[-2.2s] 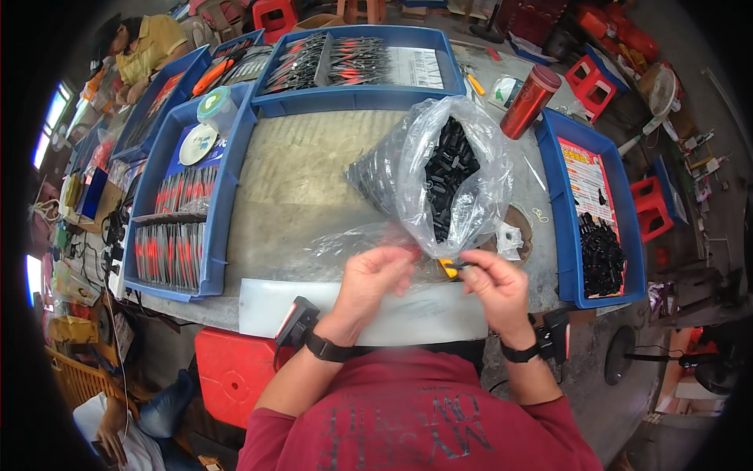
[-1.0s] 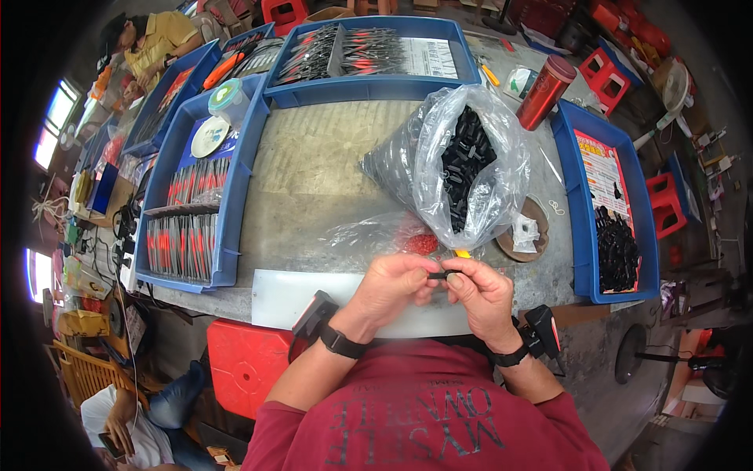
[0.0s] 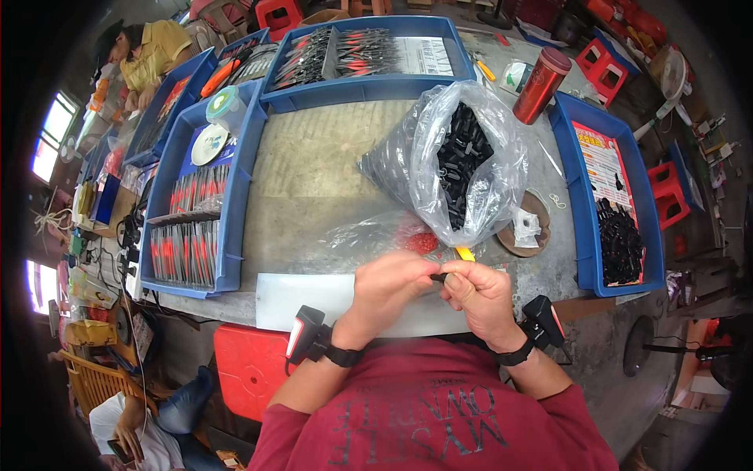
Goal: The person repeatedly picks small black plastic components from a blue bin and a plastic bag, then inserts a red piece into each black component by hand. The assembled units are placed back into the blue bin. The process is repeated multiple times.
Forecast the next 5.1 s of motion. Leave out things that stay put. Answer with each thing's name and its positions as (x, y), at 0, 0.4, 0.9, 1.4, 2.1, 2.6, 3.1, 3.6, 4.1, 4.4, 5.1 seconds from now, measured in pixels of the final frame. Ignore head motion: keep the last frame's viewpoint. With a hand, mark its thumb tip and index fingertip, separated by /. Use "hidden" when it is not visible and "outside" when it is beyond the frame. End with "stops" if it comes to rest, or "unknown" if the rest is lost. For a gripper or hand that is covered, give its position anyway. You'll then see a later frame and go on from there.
small black plastic component: (439, 277) (439, 279) (434, 264) (433, 262) (437, 268) (437, 267) (432, 261) stops
left hand: (434, 282)/(432, 268) (439, 285)/(435, 271) (440, 272)/(441, 260) (427, 263)/(433, 245) (427, 266)/(438, 256) (431, 273)/(439, 259) (425, 266)/(435, 253) (423, 268)/(431, 255) (422, 267)/(431, 261) (419, 267)/(426, 270) (419, 269)/(430, 264)
right hand: (448, 281)/(439, 271) (448, 279)/(434, 274) (450, 268)/(428, 264) (449, 260)/(429, 256) (451, 267)/(433, 264) (452, 266)/(430, 259) (442, 272)/(429, 250) (436, 277)/(436, 253) stops

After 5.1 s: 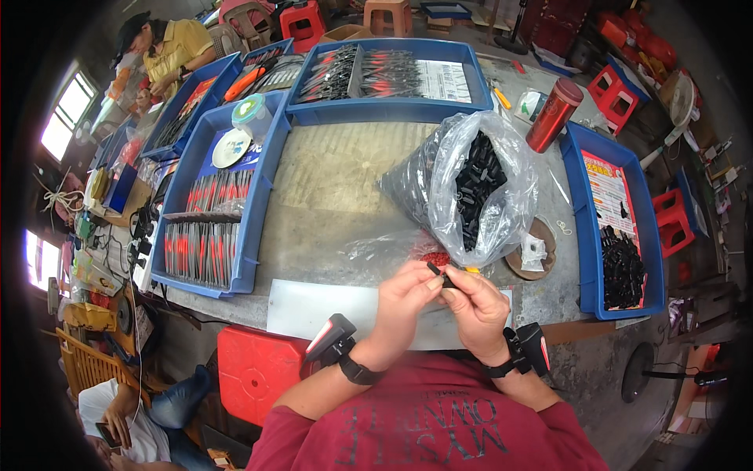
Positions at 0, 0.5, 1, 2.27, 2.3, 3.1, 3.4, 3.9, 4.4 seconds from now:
small black plastic component: (441, 277) (445, 281) (445, 281) (457, 282) (461, 282) (490, 285) (480, 291) (475, 291) (534, 274)
left hand: (432, 285)/(442, 281) (433, 282)/(448, 274) (432, 282)/(443, 278) (443, 280)/(451, 274) (440, 280)/(447, 273) (459, 287)/(466, 278) (468, 290)/(475, 281) (467, 290)/(472, 282) (444, 287)/(453, 279)
right hand: (443, 291)/(449, 269) (455, 291)/(447, 274) (460, 283)/(441, 276) (476, 281)/(456, 283) (482, 281)/(461, 283) (496, 286)/(484, 296) (487, 292)/(477, 297) (480, 292)/(470, 299) (550, 277)/(532, 276)

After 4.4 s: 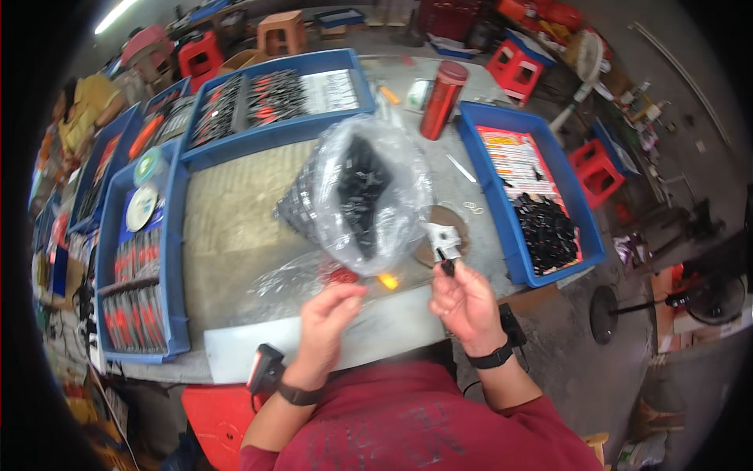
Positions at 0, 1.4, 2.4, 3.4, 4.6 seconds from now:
small black plastic component: hidden hidden (404, 228) (444, 243) (449, 231)
left hand: (355, 302)/(362, 291) (330, 294)/(330, 286) (333, 287)/(332, 285) (346, 277)/(344, 270) (346, 300)/(343, 295)
right hand: (464, 262)/(444, 266) (357, 214)/(358, 210) (407, 241)/(398, 215) (447, 245)/(446, 238) (454, 225)/(455, 219)

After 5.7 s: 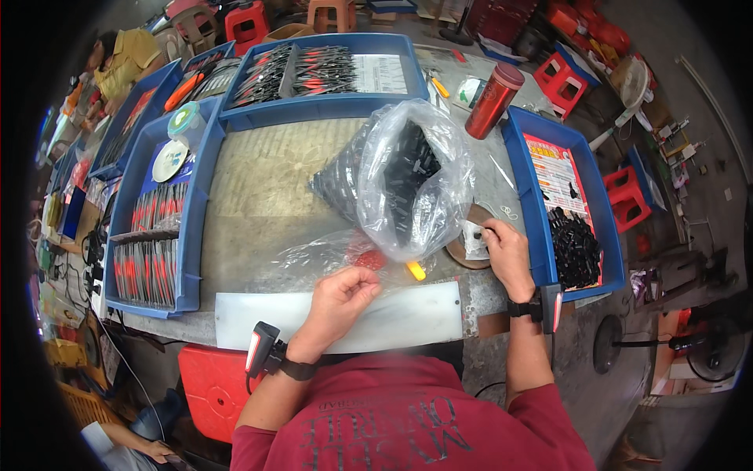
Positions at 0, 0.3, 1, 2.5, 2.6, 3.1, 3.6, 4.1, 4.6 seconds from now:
small black plastic component: (481, 233) (471, 249) (413, 295) (409, 303) (410, 303) (410, 300) (408, 300) (406, 304) (406, 309)
left hand: (377, 289)/(374, 282) (389, 296)/(386, 287) (395, 309)/(390, 297) (395, 316)/(391, 302) (394, 315)/(392, 299) (390, 309)/(393, 297) (389, 309)/(389, 298) (389, 310)/(390, 301) (392, 321)/(394, 308)
right hand: (488, 231)/(487, 225) (477, 249)/(473, 241) (428, 292)/(422, 279) (417, 309)/(420, 293) (418, 307)/(420, 292) (421, 304)/(421, 289) (418, 304)/(418, 290) (413, 308)/(414, 292) (414, 308)/(406, 299)

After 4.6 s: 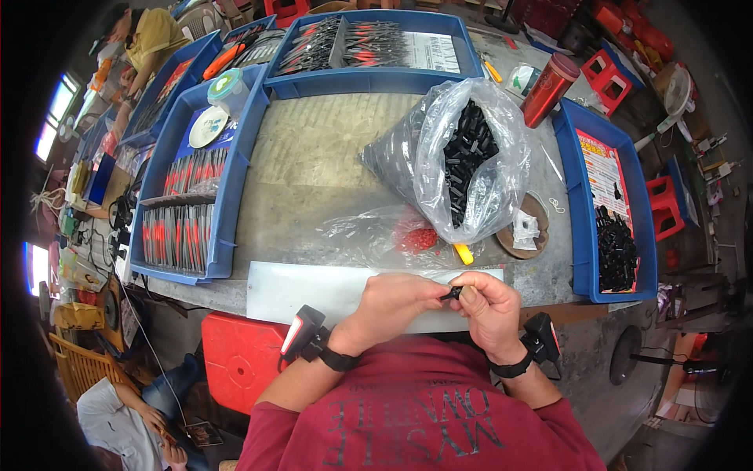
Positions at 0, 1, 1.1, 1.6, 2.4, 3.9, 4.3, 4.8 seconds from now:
small black plastic component: (453, 293) (448, 305) (448, 305) (450, 294) (446, 288) (434, 281) (433, 284) (435, 277)
left hand: (437, 304)/(442, 291) (429, 316)/(440, 305) (429, 317)/(439, 306) (432, 307)/(443, 292) (431, 295)/(430, 285) (424, 278)/(439, 273) (426, 287)/(438, 280) (423, 279)/(434, 265)
right hand: (462, 292)/(454, 282) (454, 302)/(447, 294) (454, 302)/(446, 294) (464, 290)/(448, 284) (457, 287)/(448, 280) (448, 286)/(434, 280) (447, 289)/(433, 285) (449, 287)/(437, 276)

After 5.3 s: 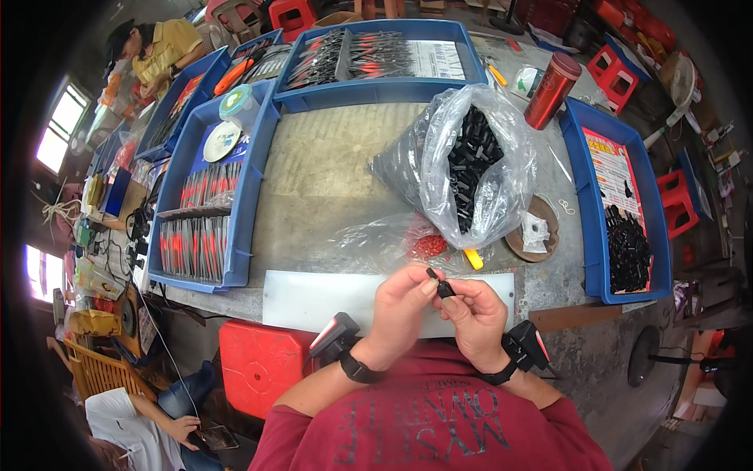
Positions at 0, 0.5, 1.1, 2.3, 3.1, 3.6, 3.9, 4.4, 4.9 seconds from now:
small black plastic component: (441, 285) (442, 286) (433, 282) (440, 281) (442, 279) (443, 279) (439, 275) (442, 273) (591, 246)
left hand: (430, 283)/(439, 279) (429, 291)/(437, 292) (421, 281)/(432, 280) (434, 288)/(441, 276) (434, 287)/(443, 274) (436, 284)/(444, 275) (435, 283)/(441, 272) (435, 283)/(443, 265) (394, 256)/(396, 253)
right hand: (445, 303)/(446, 283) (441, 305)/(449, 283) (433, 299)/(440, 278) (457, 283)/(441, 277) (461, 276)/(440, 276) (459, 275)/(440, 274) (456, 279)/(441, 271) (453, 281)/(445, 268) (598, 255)/(601, 248)

